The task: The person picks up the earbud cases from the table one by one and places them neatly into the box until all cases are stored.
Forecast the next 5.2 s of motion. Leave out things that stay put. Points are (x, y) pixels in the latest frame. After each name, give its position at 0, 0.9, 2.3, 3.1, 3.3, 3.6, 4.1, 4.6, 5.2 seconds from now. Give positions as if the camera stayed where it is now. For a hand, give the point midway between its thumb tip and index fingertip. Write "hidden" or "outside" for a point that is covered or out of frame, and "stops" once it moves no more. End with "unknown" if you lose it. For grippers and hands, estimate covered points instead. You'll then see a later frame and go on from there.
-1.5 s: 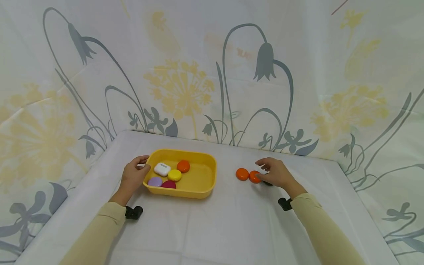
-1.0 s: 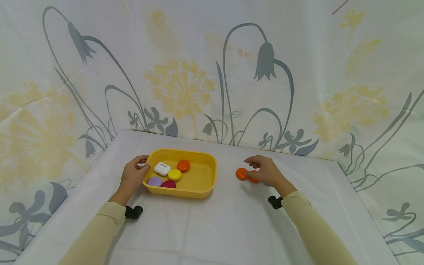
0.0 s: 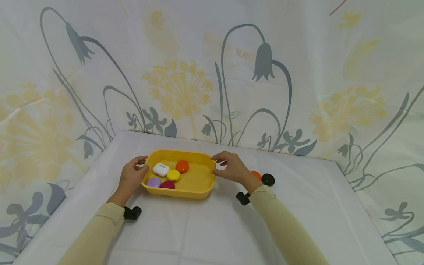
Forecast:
right hand: (214, 165) (188, 173) (172, 176) (173, 177) (173, 177) (174, 176) (174, 175) (175, 173) (178, 173)

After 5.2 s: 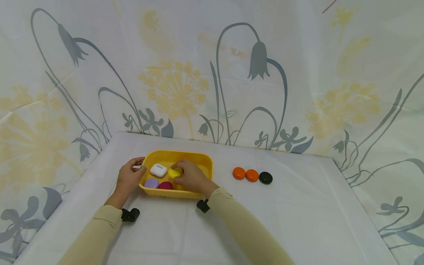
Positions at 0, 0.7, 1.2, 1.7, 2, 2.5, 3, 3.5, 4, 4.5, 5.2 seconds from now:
yellow round earbud case: (175, 172) (181, 171) (189, 169) (196, 167) (201, 167) (215, 166) (228, 167) (239, 165) (251, 166) (262, 168) (274, 172)
right hand: (175, 174) (181, 172) (189, 169) (196, 168) (201, 168) (215, 166) (228, 167) (239, 165) (249, 165) (261, 168) (273, 172)

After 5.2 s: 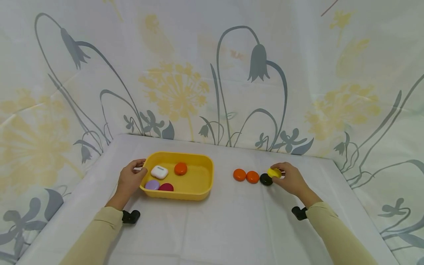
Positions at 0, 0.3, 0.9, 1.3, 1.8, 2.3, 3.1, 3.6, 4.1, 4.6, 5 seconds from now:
yellow round earbud case: (274, 173) (278, 176) (280, 179) stops
right hand: (273, 173) (276, 175) (278, 179) (279, 180) (277, 175) (272, 171) (252, 166) (237, 166) (224, 167) (212, 167) (199, 170)

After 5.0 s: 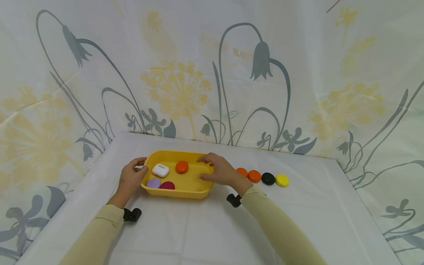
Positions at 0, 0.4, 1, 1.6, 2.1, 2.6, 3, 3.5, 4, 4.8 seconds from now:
magenta round earbud case: (168, 186) (168, 186) (168, 186) (168, 186) (168, 186) (167, 185) (167, 185) (167, 184) (167, 182) (173, 177)
right hand: (201, 169) (187, 174) (171, 180) (167, 184) (167, 186) (167, 186) (167, 186) (168, 185) (167, 181) (173, 176)

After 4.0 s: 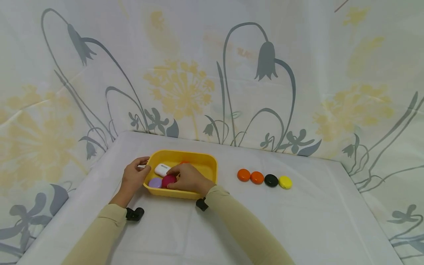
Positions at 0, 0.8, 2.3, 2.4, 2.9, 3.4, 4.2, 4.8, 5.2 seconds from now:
magenta round earbud case: (169, 182) (175, 177) (200, 171) (201, 172) (211, 171) (223, 173) (239, 183) (243, 186) (243, 186)
right hand: (169, 181) (175, 176) (200, 171) (202, 171) (211, 171) (223, 172) (239, 182) (243, 185) (243, 185)

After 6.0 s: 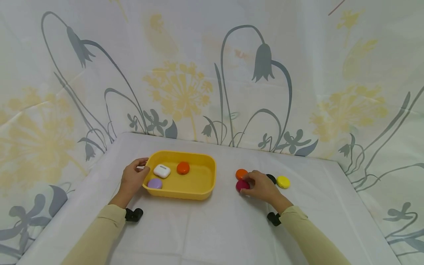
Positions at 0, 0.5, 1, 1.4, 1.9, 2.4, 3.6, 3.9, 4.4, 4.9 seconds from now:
right hand: (243, 185) (242, 181) (237, 174) (227, 167) (210, 160) (193, 156) (179, 162) (180, 164) (182, 168) (183, 169)

